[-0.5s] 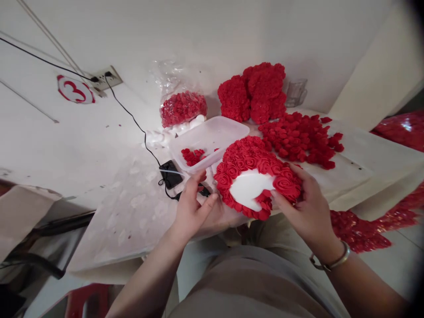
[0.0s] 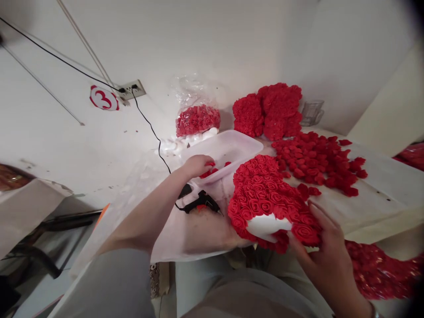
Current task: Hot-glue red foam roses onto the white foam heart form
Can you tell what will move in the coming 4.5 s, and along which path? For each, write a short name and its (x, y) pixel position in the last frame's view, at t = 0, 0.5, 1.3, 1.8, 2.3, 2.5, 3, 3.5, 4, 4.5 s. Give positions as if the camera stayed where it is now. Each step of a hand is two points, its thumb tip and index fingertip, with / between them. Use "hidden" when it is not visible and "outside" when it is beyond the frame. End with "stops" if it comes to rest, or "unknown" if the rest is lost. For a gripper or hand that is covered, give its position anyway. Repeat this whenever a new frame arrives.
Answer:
white foam form covered in red roses: (268, 201) (268, 198) (265, 193) (271, 196) stops
black hot glue gun: (201, 201) (201, 201) (201, 201) (201, 201) (201, 201) (201, 201) (201, 201) (205, 200) (190, 194) (196, 220)
red foam rose: hidden hidden hidden (214, 168) (258, 231) (289, 258) (303, 259) (254, 267) (252, 256) (256, 266)
left hand: (213, 167)/(212, 163) (220, 171)/(218, 166) (221, 165)/(218, 160) (219, 171)/(216, 163) (266, 241)/(260, 223) (296, 273)/(281, 241) (245, 239)/(240, 229) (208, 210)/(200, 200) (191, 203)/(184, 201) (194, 231)/(183, 223)
right hand: (289, 229)/(312, 202) (293, 228)/(307, 199) (291, 217)/(307, 189) (300, 224)/(325, 197) (303, 243)/(347, 219) (301, 278)/(336, 250) (301, 265)/(292, 247) (256, 269)/(250, 266) (252, 262)/(248, 253) (254, 272)/(249, 260)

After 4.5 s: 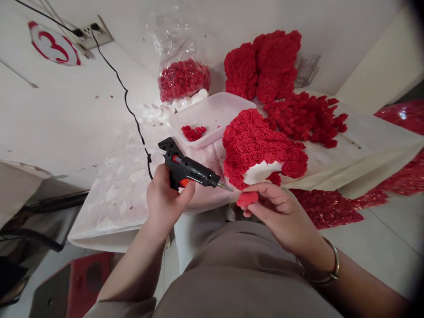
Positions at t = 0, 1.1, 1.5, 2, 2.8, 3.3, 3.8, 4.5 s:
black hot glue gun: (189, 170) (198, 174) (199, 174) (193, 174) (175, 173) (177, 169) stops
red foam rose: (247, 200) (250, 201) (251, 200) (257, 196) (282, 194) (287, 196) (286, 180) (288, 165)
left hand: (188, 182)/(176, 176) (190, 184)/(181, 180) (190, 184)/(181, 181) (187, 181)/(173, 184) (174, 178)/(166, 173) (265, 189)/(270, 171) (284, 156)/(289, 140) (289, 151)/(295, 140)
right hand: (245, 204)/(241, 196) (246, 208)/(249, 201) (247, 208)/(250, 199) (253, 203)/(256, 196) (281, 198)/(283, 193) (288, 199)/(290, 198) (285, 184)/(290, 179) (285, 168)/(286, 165)

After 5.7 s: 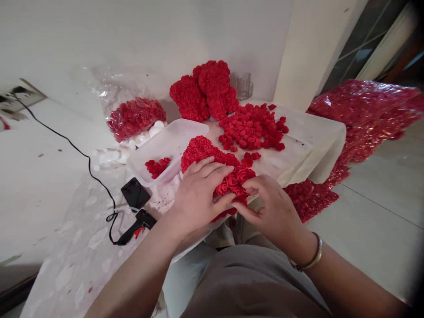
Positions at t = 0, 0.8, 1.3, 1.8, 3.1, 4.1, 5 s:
white foam form covered in red roses: (215, 170) (215, 170) (215, 170) (215, 170) (215, 173) (207, 170) (180, 183)
red foam rose: (237, 192) (239, 184) (239, 179) (238, 177) hidden hidden hidden
left hand: (234, 193)/(233, 168) (241, 196)/(240, 172) (238, 182)/(235, 180) (239, 180)/(233, 178) (204, 217)/(179, 183) (145, 206)/(136, 177) (148, 237)/(123, 193)
right hand: (237, 195)/(242, 190) (247, 184)/(245, 183) (244, 179)/(243, 177) (244, 180)/(242, 174) (256, 164)/(231, 162) (253, 173)/(233, 161) unknown

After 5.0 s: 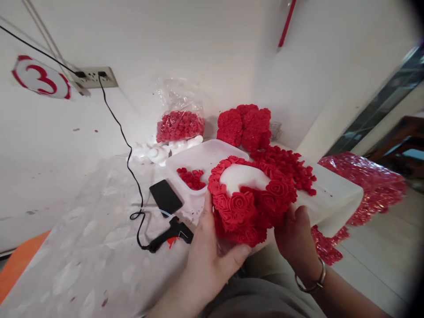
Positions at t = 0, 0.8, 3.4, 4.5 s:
white foam form covered in red roses: (248, 198) (252, 200) (281, 217) (281, 217)
red foam rose: hidden hidden (218, 158) (240, 178)
left hand: (245, 244)/(210, 192) (242, 247)/(203, 206) (222, 160)/(218, 160) (171, 225)/(161, 220)

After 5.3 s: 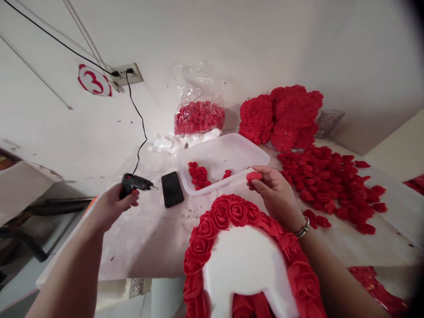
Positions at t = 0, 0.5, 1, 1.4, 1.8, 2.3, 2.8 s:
black hot glue gun: (134, 184) (197, 158) (208, 164) stops
red foam rose: (254, 178) (261, 182) (260, 189) stops
left hand: (140, 192)/(135, 194) (198, 170)/(184, 169) (205, 176)/(190, 174) (204, 175)/(190, 173) (201, 176)/(189, 176) (201, 176)/(188, 175) (199, 175)/(185, 177)
right hand: (250, 178)/(251, 171) (257, 187)/(258, 178) (254, 193)/(258, 187) stops

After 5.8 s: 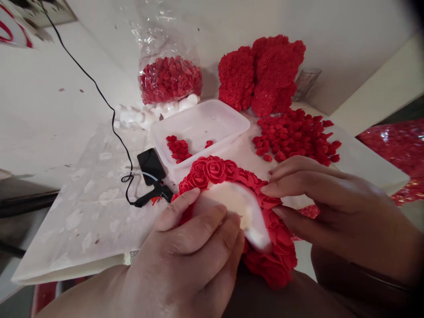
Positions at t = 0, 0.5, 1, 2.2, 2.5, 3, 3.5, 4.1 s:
white foam form covered in red roses: hidden (236, 216) hidden (232, 217) (230, 216) (214, 200) (216, 200) (227, 226)
red foam rose: (268, 198) (262, 197) (259, 195) (263, 197) stops
right hand: (277, 202)/(270, 203) (269, 202)/(267, 211) (264, 190)/(264, 211) (270, 196)/(272, 213) (281, 177)/(276, 177) (286, 185)/(260, 161) unknown

